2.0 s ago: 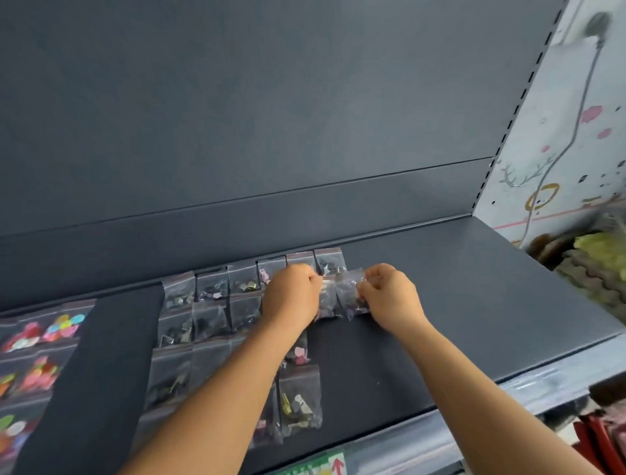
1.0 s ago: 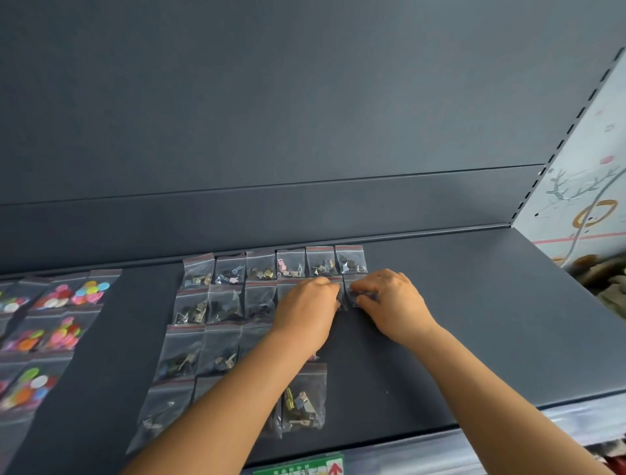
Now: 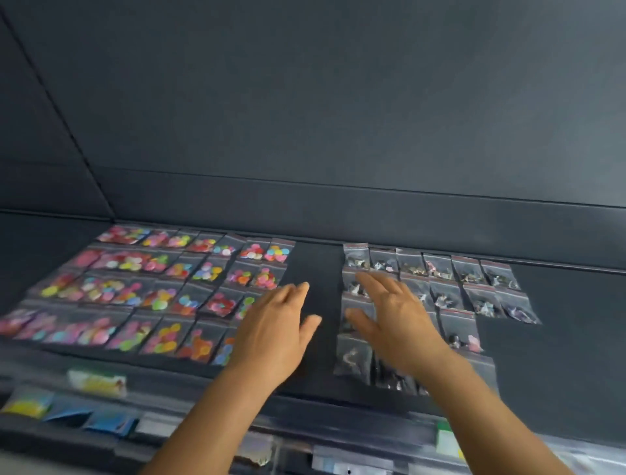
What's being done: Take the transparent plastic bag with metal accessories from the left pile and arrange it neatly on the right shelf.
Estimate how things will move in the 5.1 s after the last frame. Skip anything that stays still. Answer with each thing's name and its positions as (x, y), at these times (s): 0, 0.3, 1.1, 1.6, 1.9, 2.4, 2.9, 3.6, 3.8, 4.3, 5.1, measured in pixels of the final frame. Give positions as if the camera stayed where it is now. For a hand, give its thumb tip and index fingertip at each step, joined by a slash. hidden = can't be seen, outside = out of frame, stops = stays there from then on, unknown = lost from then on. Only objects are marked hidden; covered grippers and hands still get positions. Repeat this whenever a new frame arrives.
clear zip bag of dark metal parts: hidden outside outside outside outside outside outside outside outside (28, 296) (312, 356)
clear zip bag of pink metal parts: hidden outside outside outside outside outside outside outside outside (48, 307) (326, 376)
left hand: (319, 307)/(306, 269) (170, 335)/(163, 292) outside outside outside outside outside outside outside (62, 287)/(54, 300) (345, 340)/(340, 355)
right hand: (345, 304)/(355, 264) (194, 334)/(214, 288) outside outside outside outside outside outside (1, 224)/outside (92, 289)/(69, 306) (358, 358)/(345, 357)

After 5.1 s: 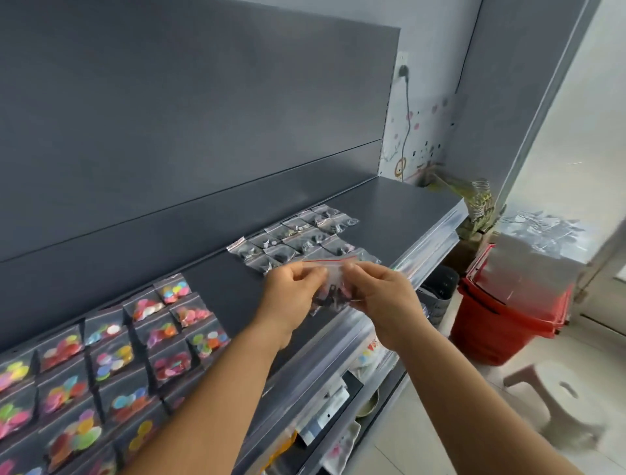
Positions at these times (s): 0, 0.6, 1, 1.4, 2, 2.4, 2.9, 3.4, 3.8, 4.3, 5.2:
clear zip bag of dark metal parts: (323, 284) (338, 224) (348, 221) (357, 237) stops
clear zip bag of pink metal parts: (341, 282) (353, 226) (363, 217) (366, 232) (364, 230) (365, 227) (371, 229) stops
left hand: (324, 267)/(330, 274) (336, 214)/(342, 219) (343, 211)/(345, 223) (350, 222)/(345, 222) (362, 232)/(356, 236) (361, 229)/(346, 225) (296, 271)/(264, 254) outside unknown
right hand: (342, 265)/(334, 272) (357, 214)/(355, 217) (366, 209)/(367, 213) (372, 220)/(368, 221) (369, 227)/(367, 230) (365, 227)/(355, 219) (307, 269)/(284, 239) outside/(39, 453) outside unknown

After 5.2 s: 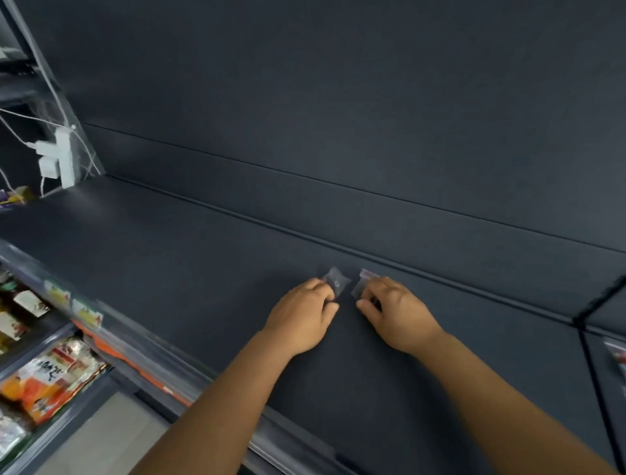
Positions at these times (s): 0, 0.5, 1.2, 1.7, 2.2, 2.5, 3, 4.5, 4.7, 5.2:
clear zip bag of small metal accessories: (335, 281) (349, 299) (506, 334) outside hidden hidden hidden hidden hidden hidden
clear zip bag of dark metal accessories: (364, 284) (375, 298) (558, 326) outside hidden hidden hidden hidden hidden hidden
left hand: (336, 299)/(335, 294) (348, 300)/(340, 291) (512, 332)/(513, 323) outside unknown
right hand: (358, 301)/(362, 303) (376, 306)/(388, 303) (546, 335)/(538, 333) outside unknown

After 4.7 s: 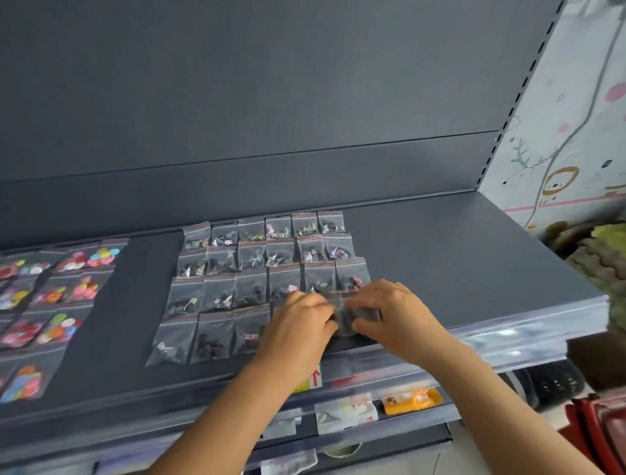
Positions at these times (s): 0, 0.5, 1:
clear zip bag of dark metal accessories: (364, 313) (360, 315) (353, 321)
left hand: (338, 314)/(339, 299) (339, 310)/(332, 282) (337, 298)/(327, 280)
right hand: (354, 317)/(346, 310) (348, 306)/(345, 281) (337, 293)/(334, 284)

